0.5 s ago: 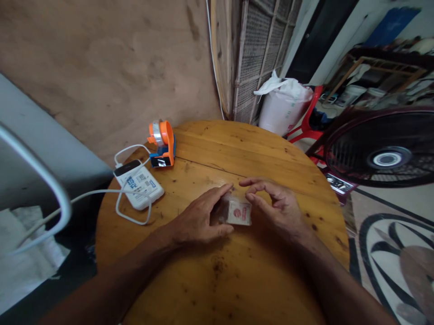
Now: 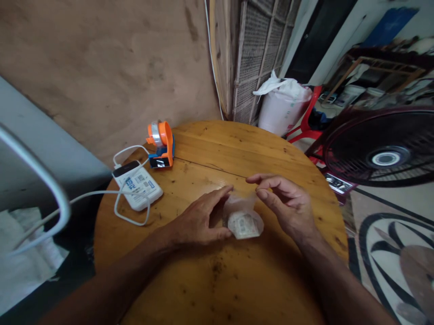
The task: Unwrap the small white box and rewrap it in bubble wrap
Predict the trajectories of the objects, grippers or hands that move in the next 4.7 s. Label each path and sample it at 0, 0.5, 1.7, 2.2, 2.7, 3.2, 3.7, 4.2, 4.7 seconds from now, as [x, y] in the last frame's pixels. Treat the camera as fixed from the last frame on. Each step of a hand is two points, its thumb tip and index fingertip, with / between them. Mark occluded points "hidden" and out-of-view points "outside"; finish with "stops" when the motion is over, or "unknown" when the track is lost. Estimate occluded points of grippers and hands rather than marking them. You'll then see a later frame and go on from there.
small white box with red logo: [243, 226] [247, 234] [236, 231] [242, 232] [233, 220] [232, 216] [229, 215] stops
pinkish bubble wrap sheet: [243, 218] [247, 222] [239, 211] [242, 218] [239, 200] [236, 200] [233, 198] [229, 192] [233, 192]
left hand: [230, 234]/[232, 186] [230, 226]/[238, 195] [227, 212]/[234, 191] [226, 216]/[240, 192] [216, 192]/[222, 182] [219, 195]/[219, 183] [215, 187]/[217, 188] [200, 174]/[199, 175] [214, 195]/[218, 187]
right hand: [259, 192]/[258, 193] [272, 182]/[271, 183] [271, 183]/[264, 185] [241, 197]/[242, 191] [265, 175]/[267, 183] [258, 182]/[257, 187] [257, 177]/[258, 184] [263, 173]/[267, 178] [263, 172]/[265, 174]

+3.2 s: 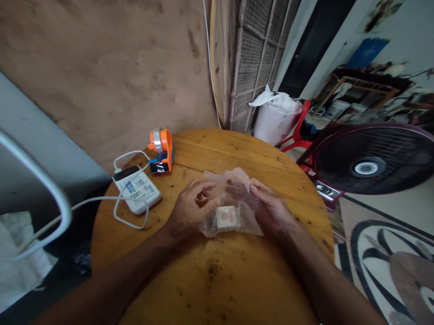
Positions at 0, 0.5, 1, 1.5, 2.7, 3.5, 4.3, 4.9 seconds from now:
small white box with red logo: [227, 218] [225, 218] [227, 215] [227, 215] [227, 215] [227, 214] [264, 211] [288, 209]
pinkish bubble wrap sheet: [231, 203] [229, 202] [225, 197] [228, 197] [224, 207] [217, 210] [216, 210] [206, 208]
left hand: [216, 199]/[216, 188] [212, 191]/[214, 193] [198, 179]/[197, 180] [211, 199]/[215, 191] [215, 270]/[244, 262] [217, 288]/[231, 279] [215, 275]/[224, 272] [211, 279]/[217, 281]
right hand: [251, 187]/[250, 192] [251, 183]/[251, 189] [256, 179]/[260, 184] [256, 178]/[258, 180] [258, 184]/[256, 181] [234, 222]/[226, 203] unknown

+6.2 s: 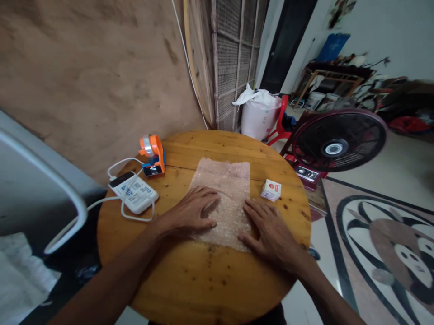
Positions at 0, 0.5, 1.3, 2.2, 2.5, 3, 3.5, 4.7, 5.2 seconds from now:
small white box with red logo: [271, 190] [271, 190] [271, 190] [271, 189] [273, 190] [217, 178] [221, 193] [218, 203] [219, 204]
pinkish bubble wrap sheet: [222, 202] [218, 204] [216, 199] [215, 199] [214, 199] [211, 202] [208, 204] [202, 208] [202, 208]
left hand: [214, 223]/[222, 200] [217, 215]/[219, 203] [221, 227]/[221, 203] [218, 231]/[220, 205] [216, 230]/[219, 205] unknown
right hand: [242, 234]/[242, 205] [243, 230]/[242, 207] [231, 212]/[229, 194] [262, 197]/[265, 179] [273, 195]/[274, 184] [206, 185]/[206, 172] [214, 200]/[218, 191] [217, 215]/[218, 195] [218, 216]/[217, 195]

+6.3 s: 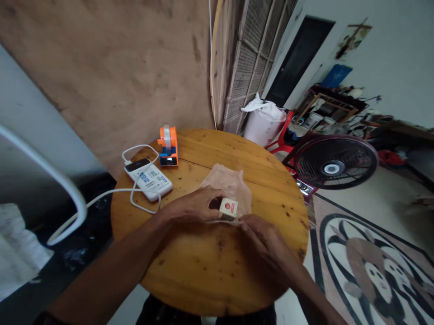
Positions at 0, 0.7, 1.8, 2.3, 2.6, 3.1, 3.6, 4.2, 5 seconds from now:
left hand: [222, 215]/[231, 206] [225, 213]/[222, 213] [216, 217]/[216, 220] [225, 203]/[225, 206] [226, 202]/[226, 203] [227, 205]/[226, 206] [224, 205]/[228, 204] stops
right hand: [245, 226]/[239, 230] [247, 213]/[247, 228] [233, 213]/[227, 198] [244, 204]/[236, 195] [239, 208]/[236, 199] [241, 206]/[239, 205] [244, 208]/[243, 212] [241, 213]/[235, 200] [236, 211]/[232, 200]

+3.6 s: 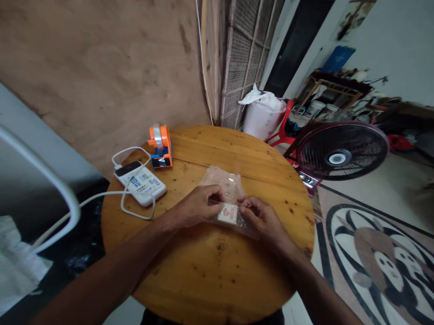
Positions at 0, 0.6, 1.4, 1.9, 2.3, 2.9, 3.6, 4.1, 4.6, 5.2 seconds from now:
pinkish bubble wrap sheet: [227, 200] [224, 196] [222, 194] [218, 200] [218, 198] [218, 197] [227, 196] [231, 195] [231, 196] [234, 204]
left hand: [220, 206]/[225, 206] [221, 207]/[227, 206] [223, 207]/[227, 204] [197, 211]/[193, 210] [202, 209]/[195, 217] [212, 208]/[206, 202] [222, 205]/[220, 207] [229, 209]/[225, 210] [219, 223]/[225, 229] [230, 226]/[228, 221]
right hand: [242, 208]/[242, 213] [240, 213]/[233, 200] [234, 212]/[228, 200] [233, 212]/[227, 211] [233, 212]/[226, 210] [233, 212]/[226, 211] [233, 213]/[226, 211] [233, 215]/[227, 210] [233, 216]/[231, 201] [252, 222]/[257, 203]

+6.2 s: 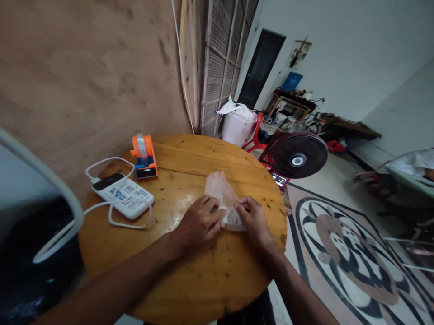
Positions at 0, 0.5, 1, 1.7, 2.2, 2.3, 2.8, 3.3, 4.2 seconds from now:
pinkish bubble wrap sheet: [224, 202] [223, 200] [216, 198] [215, 197] [217, 198] [217, 197] [218, 201] stops
left hand: [220, 219]/[224, 216] [220, 220]/[225, 216] [217, 219]/[227, 207] [226, 227]/[226, 214] [217, 217]/[218, 217] stops
right hand: [236, 204]/[238, 206] [233, 200]/[234, 199] [226, 204]/[227, 195] [227, 207]/[220, 186] [232, 201]/[229, 191] [236, 194]/[234, 189] [227, 177]/[224, 172] [219, 176]/[221, 178] [220, 182]/[226, 183]

